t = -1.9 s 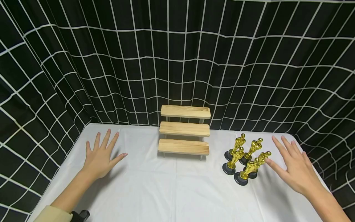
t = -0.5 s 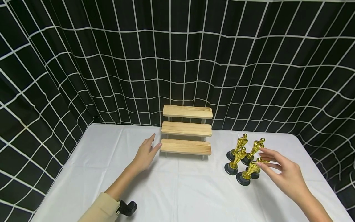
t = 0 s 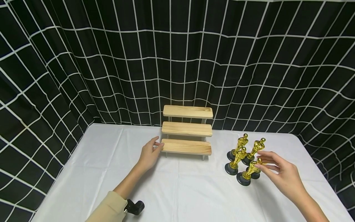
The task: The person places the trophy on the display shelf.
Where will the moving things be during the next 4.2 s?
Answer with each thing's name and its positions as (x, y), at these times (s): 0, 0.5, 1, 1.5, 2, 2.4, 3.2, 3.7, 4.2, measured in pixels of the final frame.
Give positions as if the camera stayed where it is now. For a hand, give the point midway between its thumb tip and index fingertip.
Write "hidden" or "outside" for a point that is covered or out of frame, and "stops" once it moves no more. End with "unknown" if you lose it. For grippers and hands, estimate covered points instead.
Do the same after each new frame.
gold statuette trophy with black base: (251, 170) (250, 170) (251, 170) (252, 167) (248, 162) (241, 157) (226, 144) (216, 136) (208, 129)
right hand: (257, 155) (255, 157) (256, 157) (258, 153) (253, 150) (247, 144) (232, 132) (223, 125) (215, 117)

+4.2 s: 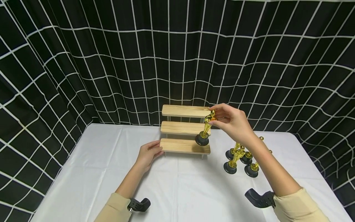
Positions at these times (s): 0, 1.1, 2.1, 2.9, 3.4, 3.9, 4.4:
gold statuette trophy with black base: (207, 128) (191, 108) (182, 98) (180, 97) stops
right hand: (214, 116) (200, 96) (190, 88) (187, 86) (185, 85) (189, 86) (194, 90)

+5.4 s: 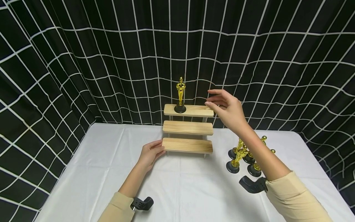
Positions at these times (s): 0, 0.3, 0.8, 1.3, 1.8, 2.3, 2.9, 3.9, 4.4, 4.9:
gold statuette trophy with black base: (239, 158) (239, 158) (239, 158) (239, 158) (239, 158) (239, 158) (238, 158) (234, 150) (232, 143) (228, 136)
right hand: (212, 99) (218, 103) (230, 113) (239, 124) (244, 134) (244, 141) (244, 145) (241, 136) (239, 129) (236, 122)

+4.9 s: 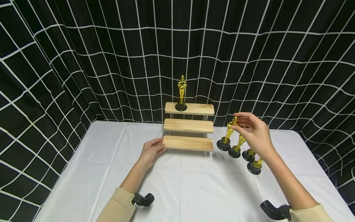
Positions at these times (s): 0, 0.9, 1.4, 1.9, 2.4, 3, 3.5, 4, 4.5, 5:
gold statuette trophy with black base: (229, 134) (221, 121) (219, 112) (217, 106) (213, 101) (206, 96) stops
right hand: (236, 121) (228, 107) (226, 100) (224, 94) (220, 88) (213, 83) (210, 83) (210, 84) (214, 86) (222, 92)

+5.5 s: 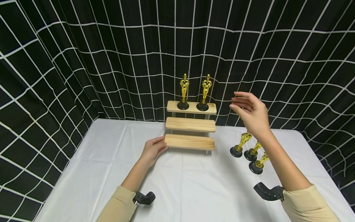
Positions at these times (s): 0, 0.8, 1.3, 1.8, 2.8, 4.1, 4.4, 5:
gold statuette trophy with black base: (263, 160) (263, 160) (263, 160) (263, 160) (264, 160) (254, 155) (248, 149) (234, 135)
right hand: (235, 101) (258, 118) (266, 128) (271, 138) (272, 147) (263, 141) (257, 135) (242, 123)

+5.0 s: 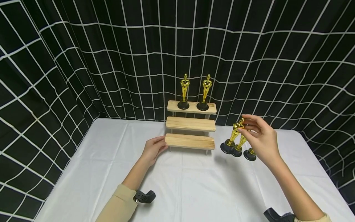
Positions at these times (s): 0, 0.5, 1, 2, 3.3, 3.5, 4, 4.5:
gold statuette trophy with black base: (234, 134) (223, 126) (211, 117) (190, 112) (183, 111) stops
right hand: (242, 122) (232, 112) (219, 104) (199, 100) (194, 100) (196, 101) (206, 106) (220, 111)

